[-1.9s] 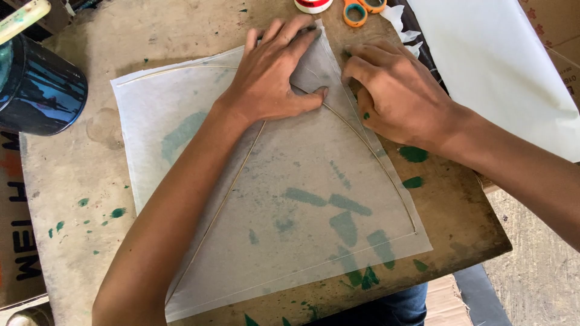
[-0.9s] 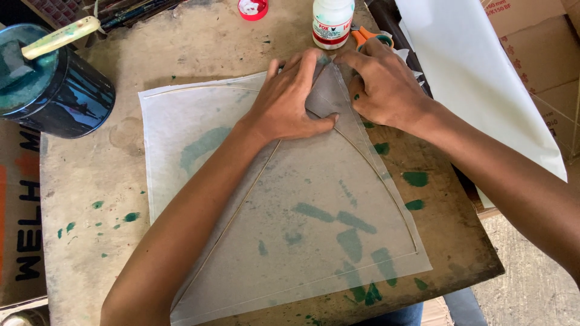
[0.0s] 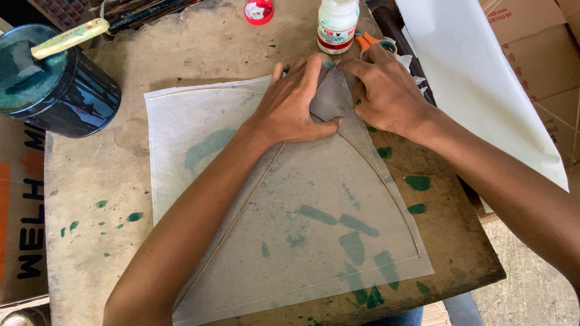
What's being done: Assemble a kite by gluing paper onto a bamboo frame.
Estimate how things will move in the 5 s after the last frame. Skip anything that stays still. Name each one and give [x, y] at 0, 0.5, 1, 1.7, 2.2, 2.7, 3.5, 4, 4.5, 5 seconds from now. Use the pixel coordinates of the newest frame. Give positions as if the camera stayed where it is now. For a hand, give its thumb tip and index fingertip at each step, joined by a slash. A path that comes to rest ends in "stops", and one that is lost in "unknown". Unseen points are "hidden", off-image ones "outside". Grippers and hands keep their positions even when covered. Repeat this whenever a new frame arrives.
white glue jar with red label: [337, 25] [337, 25] [337, 25] [337, 25] [337, 25] [337, 25] [327, 1] outside [327, 0] [330, 9]
left hand: [338, 125]/[327, 71] [338, 125]/[331, 73] [339, 126]/[333, 72] [334, 125]/[326, 76] [334, 126]/[327, 72] [330, 107]/[321, 57] [336, 43]/[318, 10] [336, 47]/[315, 19] [335, 48]/[316, 17] [337, 43]/outside
right hand: [365, 97]/[339, 65] [371, 100]/[344, 81] [371, 102]/[344, 80] [381, 108]/[355, 101] [381, 114]/[357, 114] [368, 97]/[355, 77] [324, 41]/[328, 28] [322, 38]/[334, 31] [321, 39]/[339, 30] [355, 32]/outside

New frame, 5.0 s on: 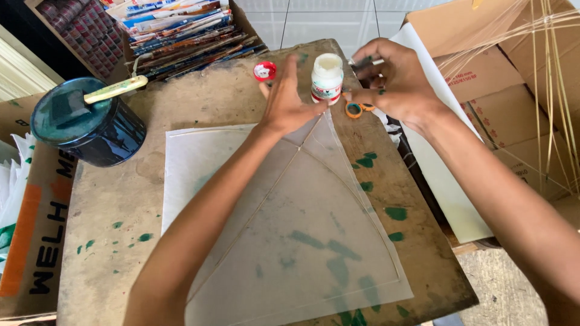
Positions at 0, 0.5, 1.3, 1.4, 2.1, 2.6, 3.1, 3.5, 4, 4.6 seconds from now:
translucent kite paper with bamboo frame: [275, 217] [274, 201] [271, 197] [272, 197] [272, 197] [270, 194] [269, 195] [270, 193] [272, 191] [267, 196]
left hand: [331, 104]/[301, 58] [326, 147]/[331, 138] [323, 149]/[329, 143] [325, 149]/[330, 141] [327, 151]/[331, 141] [327, 152]/[328, 141] [325, 149]/[322, 145] [325, 149]/[324, 141] stops
right hand: [343, 98]/[353, 65] [361, 147]/[347, 139] [360, 146]/[342, 137] [360, 145]/[342, 137] [362, 146]/[341, 135] [361, 151]/[340, 141] [366, 160]/[345, 152] [372, 169]/[349, 159] [377, 185]/[354, 173] [363, 160]/[334, 132]

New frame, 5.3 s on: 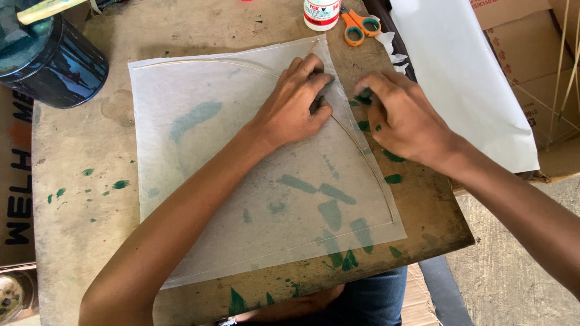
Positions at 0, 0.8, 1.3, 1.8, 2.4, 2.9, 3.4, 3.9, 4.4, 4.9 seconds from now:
white glue jar with red label: [322, 14] [322, 14] [322, 14] [322, 14] [322, 14] [322, 14] [322, 14] outside outside outside
translucent kite paper with bamboo frame: [260, 159] [260, 157] [261, 157] [264, 152] [262, 151] [259, 160] [254, 172] stops
left hand: [324, 101]/[325, 91] [326, 102]/[326, 89] [325, 99]/[327, 87] [328, 107]/[341, 101] [331, 112]/[339, 106] [326, 112]/[331, 100] [310, 43]/[282, 7] [329, 23]/outside [331, 26]/outside [323, 27]/outside
right hand: [386, 111]/[356, 93] [372, 110]/[347, 90] [392, 124]/[360, 98] [385, 122]/[354, 104] [384, 132]/[352, 113] [386, 116]/[368, 102] [356, 26]/[368, 37] outside outside [321, 25]/[316, 9]

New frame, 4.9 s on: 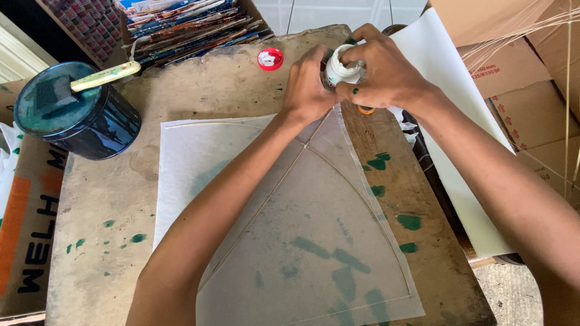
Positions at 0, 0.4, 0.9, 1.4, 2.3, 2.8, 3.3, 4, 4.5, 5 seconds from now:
translucent kite paper with bamboo frame: [280, 217] [280, 217] [280, 217] [280, 217] [276, 195] [280, 173] [284, 176] [285, 177] [282, 175] [280, 176]
left hand: [346, 91]/[335, 61] [348, 89]/[336, 61] [345, 88]/[338, 60] [352, 91]/[339, 61] [355, 168]/[360, 165] [360, 174]/[358, 167] [356, 172]/[362, 162] [357, 175]/[362, 160] [356, 174]/[360, 161] [352, 175]/[358, 162]
right hand: [346, 91]/[341, 77] [344, 90]/[346, 87] [344, 90]/[348, 90] [355, 88]/[346, 68] [409, 178]/[387, 160] [396, 168]/[379, 156] [399, 171]/[374, 158] [395, 172]/[373, 158] [393, 172]/[371, 161] [400, 191]/[377, 177]

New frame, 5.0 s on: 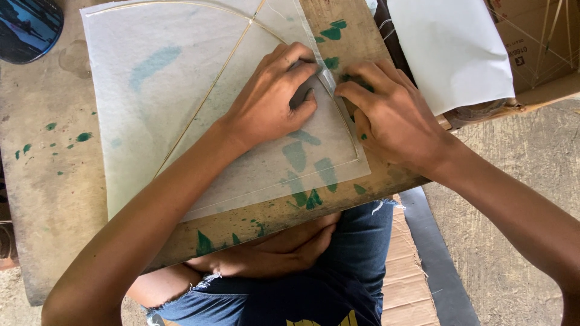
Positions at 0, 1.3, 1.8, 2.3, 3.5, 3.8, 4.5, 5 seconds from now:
left hand: [311, 92]/[317, 76] [318, 92]/[317, 72] [317, 95]/[317, 74] [316, 93]/[320, 65] [306, 100]/[327, 92] [305, 97]/[324, 88] [312, 101]/[316, 68] [319, 113]/[316, 61]
right hand: [365, 106]/[338, 91] [363, 97]/[328, 67] [361, 99]/[328, 75] [388, 108]/[352, 91] [366, 139]/[345, 111] [368, 149]/[349, 122] [376, 103]/[341, 79] [381, 90]/[344, 65]

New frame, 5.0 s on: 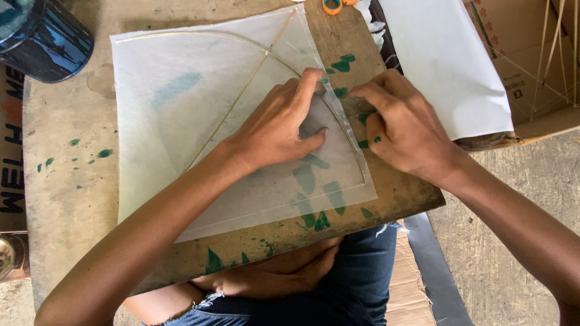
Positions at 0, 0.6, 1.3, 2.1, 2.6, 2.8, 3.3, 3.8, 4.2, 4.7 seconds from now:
translucent kite paper with bamboo frame: [240, 127] [228, 156] [228, 156] [228, 156] [228, 156] [228, 156] [228, 156] [228, 156] [203, 135] [208, 140]
left hand: [326, 133]/[325, 85] [299, 34]/[300, 18] [287, 6]/outside [291, 5]/outside [289, 4]/outside [289, 8]/outside [296, 6]/outside [281, 17]/outside [275, 108]/[277, 104] [271, 93]/[269, 89]
right hand: [385, 114]/[351, 90] [364, 42]/[340, 9] [279, 5]/outside [280, 5]/outside [280, 7]/outside [284, 6]/outside outside [324, 51]/[317, 14] [324, 91]/[313, 60] [341, 81]/[326, 52]

